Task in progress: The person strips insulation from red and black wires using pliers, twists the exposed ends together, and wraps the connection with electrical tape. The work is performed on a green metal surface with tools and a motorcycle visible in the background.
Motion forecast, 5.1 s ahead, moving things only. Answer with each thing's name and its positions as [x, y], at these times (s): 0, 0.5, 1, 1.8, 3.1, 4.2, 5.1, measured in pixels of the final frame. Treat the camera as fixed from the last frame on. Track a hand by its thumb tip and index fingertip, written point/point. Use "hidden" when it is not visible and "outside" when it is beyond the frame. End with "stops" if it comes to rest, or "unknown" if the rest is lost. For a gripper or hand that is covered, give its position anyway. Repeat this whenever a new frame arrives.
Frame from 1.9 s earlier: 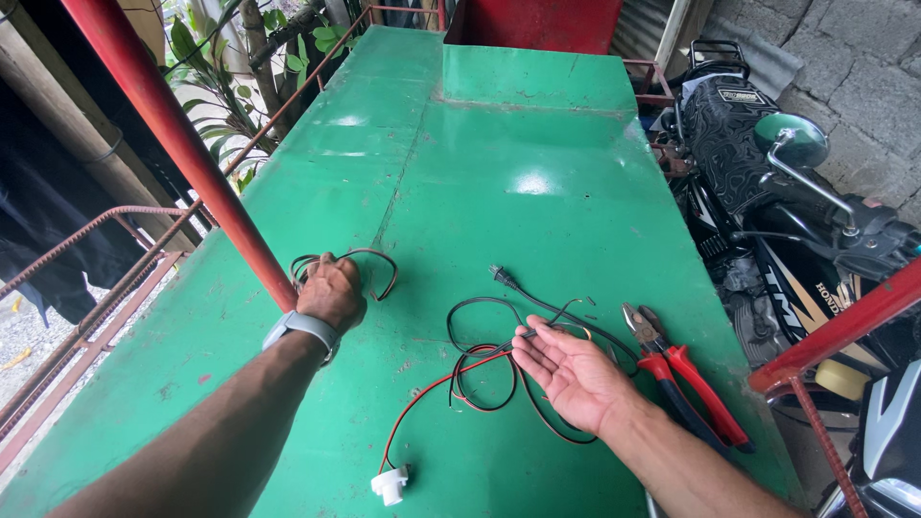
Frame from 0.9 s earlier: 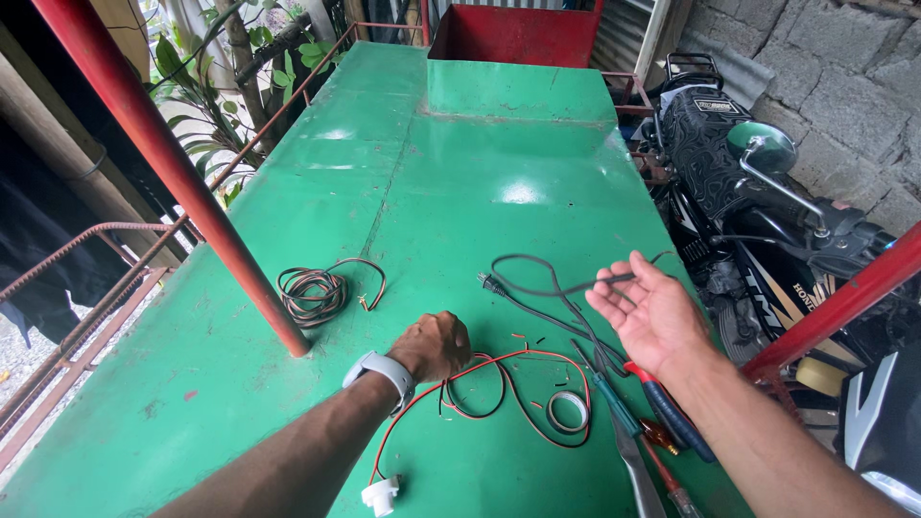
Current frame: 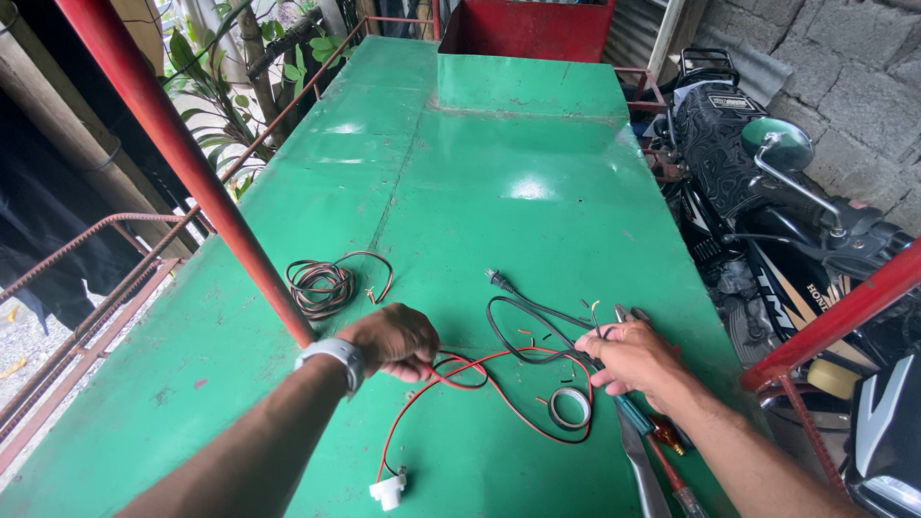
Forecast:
black power cord with plug: [544, 319] [544, 314] [536, 278] [518, 286] [497, 312] [531, 322] [524, 332]
red and black wire with white socket: [468, 371] [468, 361] [469, 355] [485, 341] [481, 350] [503, 356] [493, 387]
left hand: [429, 357]/[435, 351] [441, 333]/[454, 315] [470, 303]/[446, 311] [487, 290]/[485, 285] [505, 234]/[522, 249] [484, 310]/[475, 322] [441, 368]/[434, 364]
right hand: [583, 343]/[584, 350] [592, 312]/[582, 324] [598, 266]/[577, 273] [524, 316]/[522, 322] [517, 302]/[515, 296] [548, 284]/[562, 307] [573, 296]/[578, 317]

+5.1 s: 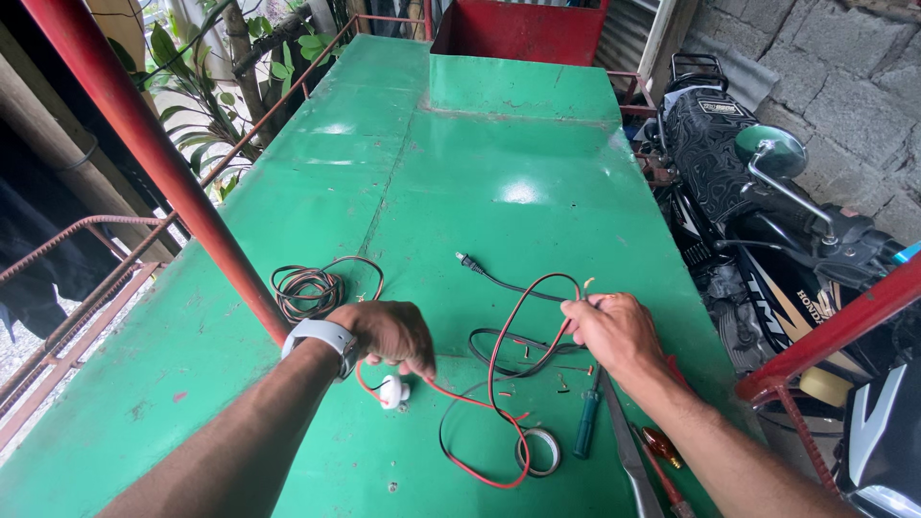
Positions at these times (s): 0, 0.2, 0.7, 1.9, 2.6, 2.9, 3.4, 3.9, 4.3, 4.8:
black power cord with plug: [518, 341] [523, 346] [528, 345] [524, 338] [534, 323] [537, 324] [533, 334] [536, 336] [534, 334] [542, 340]
red and black wire with white socket: [486, 400] [467, 394] [459, 399] [442, 405] [452, 397] [452, 396] [451, 396] [454, 396] [454, 396] [462, 400]
left hand: [433, 379]/[426, 374] [380, 388]/[369, 378] [368, 393]/[363, 381] [468, 286]/[479, 280] [479, 263]/[476, 263] [481, 262]/[494, 258] [493, 260]/[499, 249] [499, 274]/[504, 261] [516, 270]/[520, 268] [521, 272]/[527, 274]
right hand: [568, 304]/[573, 326] [591, 302]/[586, 321] [592, 301]/[591, 309] [590, 301]/[601, 306] [569, 280]/[568, 276] [560, 273]/[552, 271] [552, 276]/[544, 275] [538, 278]/[540, 274] [541, 273]/[538, 269] [551, 267]/[547, 270]

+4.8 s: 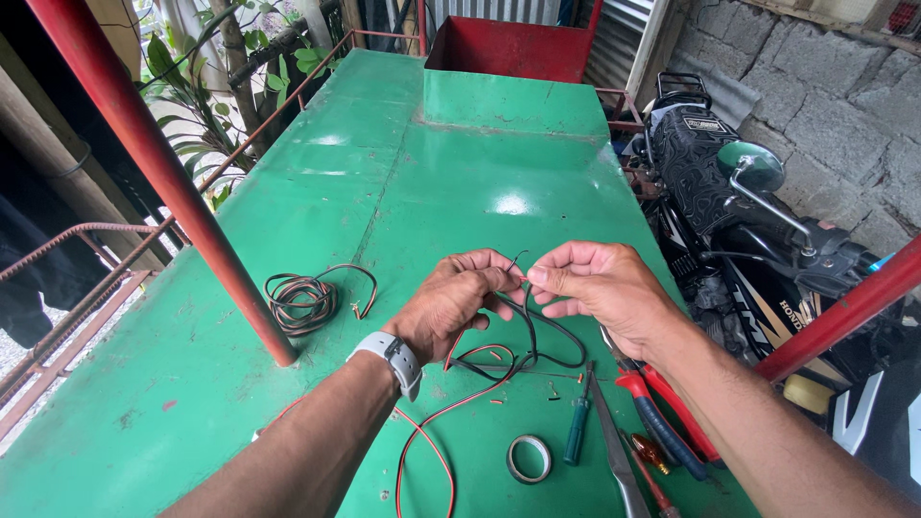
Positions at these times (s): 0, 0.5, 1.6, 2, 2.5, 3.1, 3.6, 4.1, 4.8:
black power cord with plug: [532, 345] [533, 349] [534, 356] [534, 359] [525, 363] [527, 360] [517, 361] stops
left hand: [512, 278]/[517, 280] [523, 278]/[527, 279] [533, 282]/[533, 289] [522, 277]/[527, 284] [526, 286]/[527, 297] [523, 287]/[529, 292] [526, 290]/[530, 292] [529, 298]/[531, 292] [532, 301]/[530, 290]
right hand: [541, 273]/[537, 277] [545, 270]/[537, 275] [551, 286]/[549, 273] [549, 303]/[544, 266] [543, 304]/[541, 284] [550, 297]/[550, 287] [546, 300]/[547, 290] [546, 298]/[547, 294] [549, 292]/[552, 302]

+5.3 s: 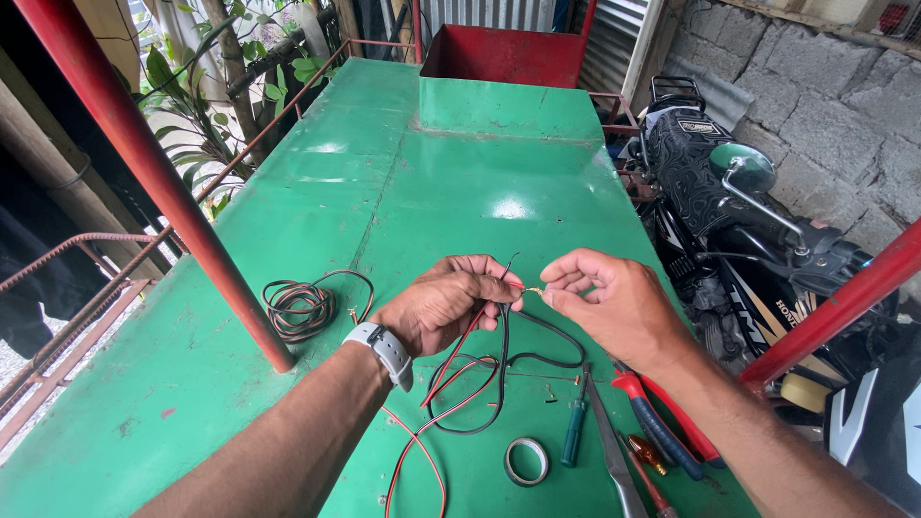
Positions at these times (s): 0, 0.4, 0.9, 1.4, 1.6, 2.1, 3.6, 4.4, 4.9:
left hand: [513, 291]/[515, 286] [517, 296]/[517, 291] [521, 301]/[520, 297] [522, 298]/[521, 292] [516, 294]/[515, 291] [517, 299]/[516, 298] [520, 302]/[516, 298] [528, 312]/[526, 308] [520, 305]/[518, 300]
right hand: [547, 297]/[545, 284] [537, 305]/[535, 283] [541, 301]/[543, 303] [546, 288]/[543, 307] [545, 293]/[543, 285] [529, 314]/[527, 292] [534, 318]/[535, 302] [544, 301]/[540, 319] [535, 314]/[539, 293]

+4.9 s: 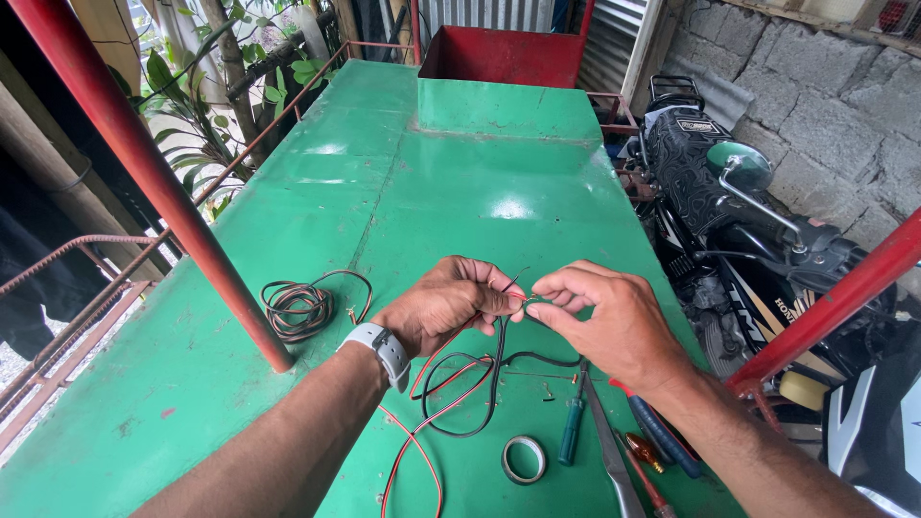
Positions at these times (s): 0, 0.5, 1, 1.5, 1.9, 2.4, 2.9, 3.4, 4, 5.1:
right hand: [535, 313]/[538, 292] [543, 306]/[540, 321] [541, 323]/[533, 295] [538, 307]/[537, 323] [547, 295]/[540, 316] [541, 307]/[538, 288] [543, 311]/[534, 322] [538, 317]/[530, 300] [547, 307]/[545, 321] [539, 316]/[531, 319]

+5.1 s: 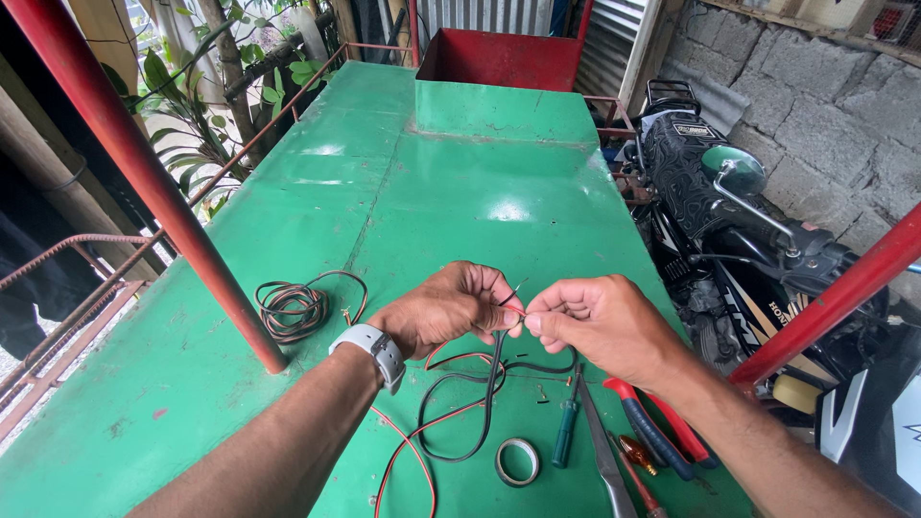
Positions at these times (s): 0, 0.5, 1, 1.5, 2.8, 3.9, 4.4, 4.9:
black power cord with plug: [492, 378] [501, 377] [538, 375] [543, 378] [511, 388] [495, 382] [490, 344] [497, 360]
left hand: [520, 317]/[514, 315] [531, 319]/[525, 317] [521, 301]/[519, 300] [517, 293]/[510, 293] [523, 299]/[502, 282] [518, 298]/[510, 295] [482, 283]/[479, 290] [473, 302]/[477, 305]
right hand: [533, 319]/[525, 322] [545, 313]/[541, 325] [548, 292]/[539, 299] [542, 300]/[529, 305] [544, 296]/[534, 305] [545, 298]/[525, 297] [536, 477]/[528, 451] [534, 495]/[530, 460]

